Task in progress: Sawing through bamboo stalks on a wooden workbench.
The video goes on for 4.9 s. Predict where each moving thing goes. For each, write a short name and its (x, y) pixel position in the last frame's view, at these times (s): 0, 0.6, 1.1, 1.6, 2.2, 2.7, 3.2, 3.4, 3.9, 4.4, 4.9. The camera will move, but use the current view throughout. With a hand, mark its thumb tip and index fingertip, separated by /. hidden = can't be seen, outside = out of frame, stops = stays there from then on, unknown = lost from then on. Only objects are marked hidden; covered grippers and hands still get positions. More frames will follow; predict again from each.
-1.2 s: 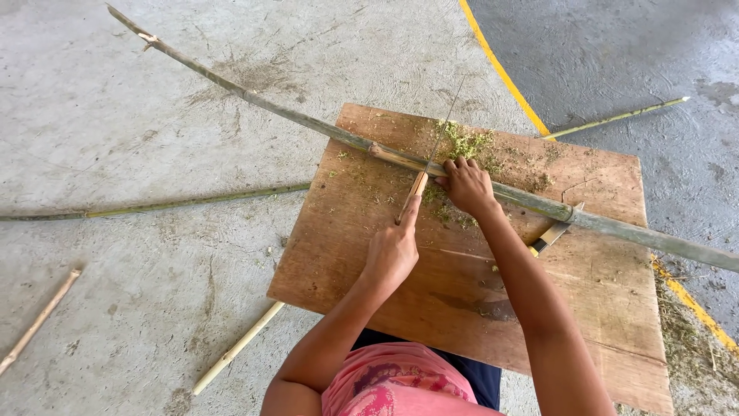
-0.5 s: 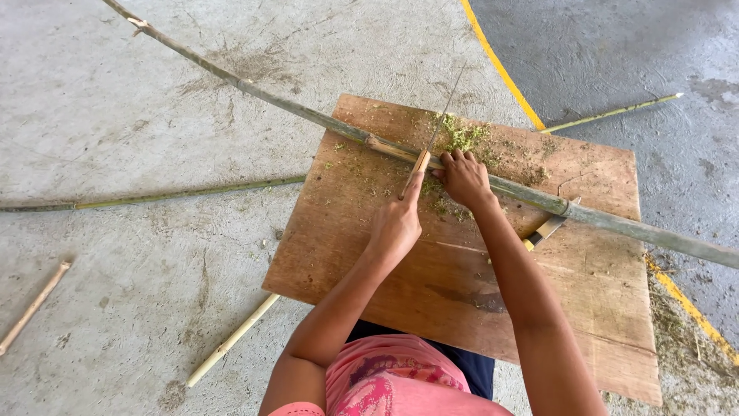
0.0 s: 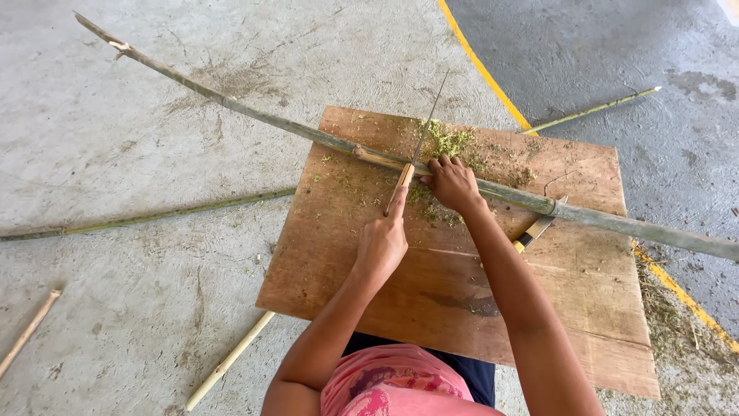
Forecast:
hand saw with wooden handle: (419, 146) (415, 150) (419, 142) (425, 133) (422, 130) (421, 130) (421, 133) (422, 129) stops
long curved green bamboo stalk: (406, 165) (405, 165) (405, 163) (396, 148) (392, 149) (395, 147) (402, 149) (406, 147) stops
left hand: (397, 219)/(399, 187) (396, 222)/(397, 191) (399, 212)/(399, 177) (405, 196)/(408, 160) (401, 195)/(403, 159) (401, 197)/(403, 161) (401, 204)/(409, 164) (409, 202)/(415, 165) stops
right hand: (421, 177)/(432, 166) (423, 176)/(434, 165) (423, 173)/(433, 163) (425, 159)/(433, 147) (420, 155)/(428, 143) (421, 157)/(430, 147) (422, 156)/(430, 146) (426, 155)/(433, 146) stops

